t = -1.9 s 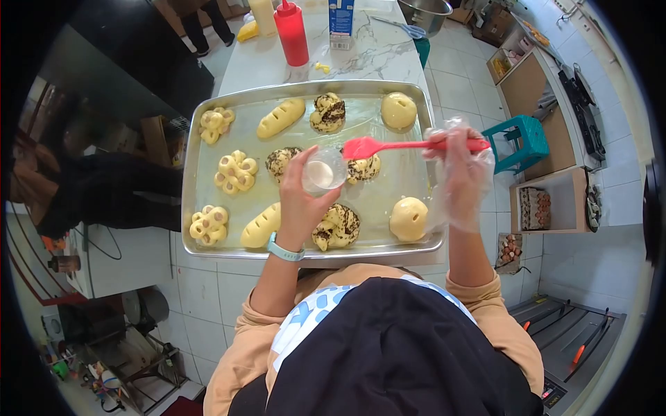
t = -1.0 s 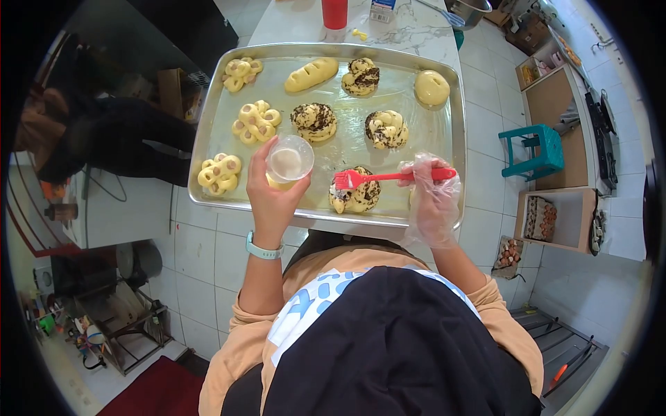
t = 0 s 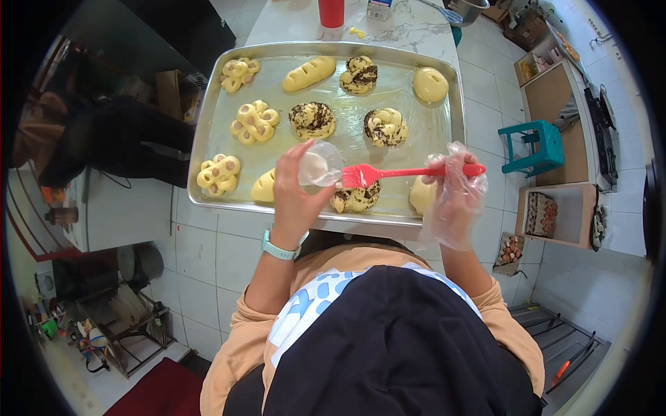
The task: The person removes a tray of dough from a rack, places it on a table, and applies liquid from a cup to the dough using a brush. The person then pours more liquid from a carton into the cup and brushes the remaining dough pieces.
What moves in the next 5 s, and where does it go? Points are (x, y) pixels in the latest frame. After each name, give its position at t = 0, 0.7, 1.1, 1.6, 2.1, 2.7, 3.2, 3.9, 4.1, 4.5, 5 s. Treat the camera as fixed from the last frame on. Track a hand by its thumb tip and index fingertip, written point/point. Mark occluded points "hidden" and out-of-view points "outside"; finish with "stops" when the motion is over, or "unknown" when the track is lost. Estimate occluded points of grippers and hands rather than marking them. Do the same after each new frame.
small clear plastic cup: (319, 165) (308, 164) (337, 171) (297, 166) (350, 171) (315, 158) (318, 158) (356, 164) (344, 160) (290, 154) (290, 153)
red silicone pastry brush: (413, 172) (436, 183) (393, 168) (401, 192) (392, 166) (428, 174) (421, 164) (414, 165) (400, 160) (395, 174) (418, 177)
left hand: (333, 183)/(316, 139) (320, 178)/(297, 139) (344, 191)/(334, 146) (314, 177)/(288, 141) (353, 188)/(348, 144) (328, 173)/(308, 132) (332, 174)/(312, 132) (362, 183)/(355, 136) (350, 177)/(340, 130) (303, 167)/(282, 127) (304, 168)/(283, 129)
right hand: (451, 158)/(449, 154) (464, 171)/(462, 175) (413, 156)/(414, 151) (425, 172)/(423, 175) (409, 154)/(412, 147) (455, 159)/(455, 158) (452, 152)/(449, 152) (433, 155)/(438, 149) (427, 149)/(429, 142) (415, 158)/(416, 155) (452, 164)/(450, 164)

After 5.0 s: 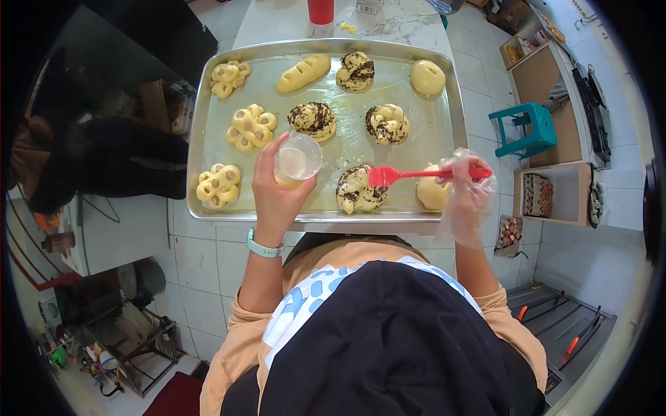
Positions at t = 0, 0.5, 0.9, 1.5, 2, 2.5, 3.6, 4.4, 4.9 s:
small clear plastic cup: (297, 158) (331, 147) (256, 114) (247, 119) (280, 107) (248, 113) (276, 107) (265, 111) (299, 107)
red silicone pastry brush: (429, 174) (386, 144) (358, 94) (365, 100) (339, 89) (338, 88) (367, 100) (385, 101) (349, 103)
left hand: (312, 173)/(287, 134) (339, 165)/(328, 117) (273, 125)/(250, 90) (260, 129)/(237, 96) (290, 124)/(275, 83) (264, 124)/(239, 91) (289, 121)/(270, 82) (279, 122)/(257, 87) (311, 123)/(295, 81)
right hand: (462, 159)/(459, 159) (413, 134)/(419, 121) (394, 79)/(392, 78) (385, 86)/(392, 82) (372, 70)/(371, 71) (357, 66)/(360, 69) (411, 89)/(404, 88) (411, 89)/(410, 90) (369, 85)/(373, 86)

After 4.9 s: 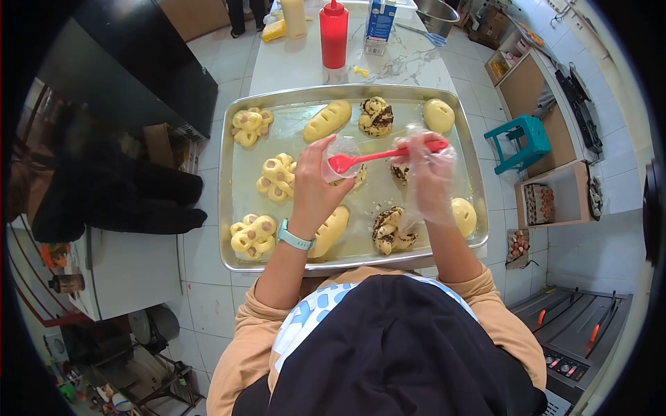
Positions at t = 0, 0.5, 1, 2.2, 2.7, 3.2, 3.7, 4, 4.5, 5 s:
small clear plastic cup: (340, 159) (302, 156) (325, 156) (308, 143) (349, 116) (351, 87) (334, 90) (348, 94) (373, 90) (341, 85)
red silicone pastry brush: (388, 154) (402, 147) (421, 146) (407, 170) (425, 114) (421, 89) (426, 98) (440, 101) (412, 98) (414, 106)
left hand: (351, 174)/(335, 134) (317, 167)/(291, 133) (336, 168)/(315, 129) (322, 157)/(300, 118) (358, 135)/(347, 94) (357, 100)/(348, 65) (345, 101)/(330, 68) (358, 106)/(344, 74) (375, 105)/(373, 69) (350, 96)/(337, 65)
right hand: (408, 138)/(408, 136) (425, 133)/(425, 135) (454, 136)/(454, 137) (431, 159)/(432, 158) (457, 102)/(455, 107) (452, 82)/(448, 84) (448, 86)/(447, 87) (462, 92)/(460, 91) (431, 88)/(428, 88) (426, 94)/(428, 94)

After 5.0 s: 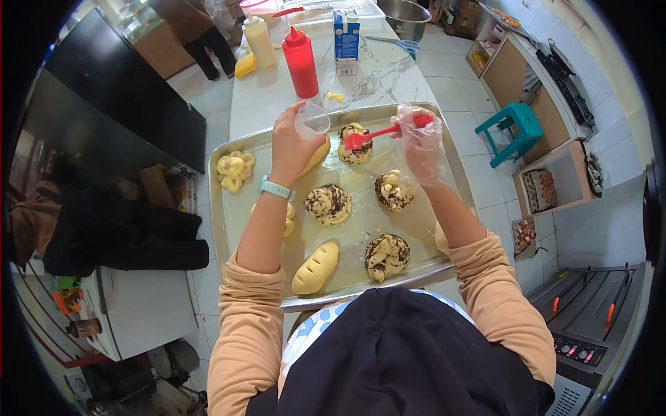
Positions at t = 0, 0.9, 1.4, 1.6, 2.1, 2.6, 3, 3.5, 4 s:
small clear plastic cup: (311, 122) (318, 132) (356, 130) (345, 120) (313, 116) (314, 120) (338, 121) (338, 117) (328, 120)
red silicone pastry brush: (388, 130) (403, 140) (392, 125) (389, 120) (387, 113) (393, 105) (398, 105) (408, 113) (411, 126)
left hand: (322, 132)/(304, 102) (330, 140)/(311, 108) (357, 144)/(352, 108) (350, 133)/(343, 98) (320, 127)/(307, 98) (322, 131)/(309, 100) (344, 133)/(333, 101) (344, 129)/(333, 95) (335, 131)/(322, 99)
right hand: (399, 115)/(401, 115) (411, 126)/(414, 126) (401, 110)/(408, 106) (405, 106)/(406, 108) (405, 91)/(409, 91) (404, 86)/(411, 90) (415, 88)/(420, 91) (434, 102)/(434, 103) (430, 113)/(431, 114)

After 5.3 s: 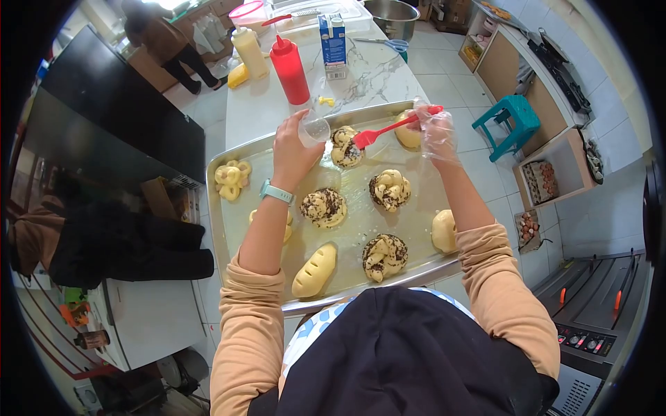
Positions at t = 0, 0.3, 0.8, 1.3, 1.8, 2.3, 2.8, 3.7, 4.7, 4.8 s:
small clear plastic cup: (313, 130) (314, 130) (339, 123) (297, 124) (302, 152) (335, 229) (260, 325) (250, 327) (284, 303) (292, 296)
red silicone pastry brush: (398, 125) (402, 123) (372, 108) (376, 112) (389, 109) (370, 222) (331, 255) (352, 255) (330, 274) (315, 294)
left hand: (321, 139)/(308, 108) (322, 140)/(307, 110) (346, 135)/(333, 101) (311, 132)/(287, 108) (319, 163)/(292, 129) (344, 239)/(321, 207) (280, 316)/(239, 318) (265, 323)/(229, 318) (302, 307)/(266, 289) (308, 303)/(273, 283)
right hand: (417, 104)/(413, 106) (422, 104)/(418, 106) (380, 90)/(382, 92) (387, 95)/(387, 95) (425, 88)/(422, 88) (371, 216)/(372, 211) (340, 228)/(340, 224) (358, 239)/(361, 229) (345, 250)/(347, 236) (319, 276)/(322, 262)

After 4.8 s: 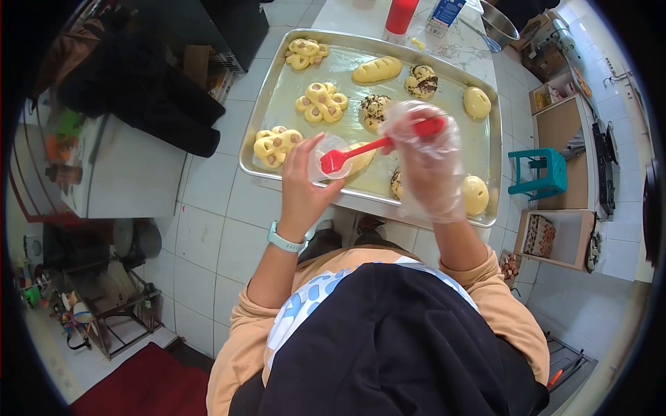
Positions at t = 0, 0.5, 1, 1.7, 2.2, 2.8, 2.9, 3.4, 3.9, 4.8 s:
small clear plastic cup: (330, 158) (278, 158) (275, 163) (287, 160) (345, 148) (285, 149) (284, 149) (284, 151) (285, 155) (341, 145)
red silicone pastry brush: (382, 142) (382, 131) (345, 137) (424, 125) (382, 141) (406, 138) (424, 131) (381, 162) (423, 136) (416, 147)
left hand: (339, 175)/(321, 133) (292, 168)/(267, 136) (290, 172)/(262, 140) (302, 167)/(274, 138) (348, 164)/(339, 121) (296, 160)/(274, 126) (296, 162)/(273, 127) (297, 162)/(274, 128) (296, 163)/(274, 131) (348, 161)/(331, 117)
right hand: (402, 121)/(406, 115) (411, 108)/(407, 110) (354, 107)/(360, 111) (441, 102)/(444, 105) (394, 124)/(394, 124) (427, 120)/(427, 122) (443, 116)/(442, 117) (397, 147)/(401, 142) (440, 124)/(440, 123) (443, 134)/(443, 131)

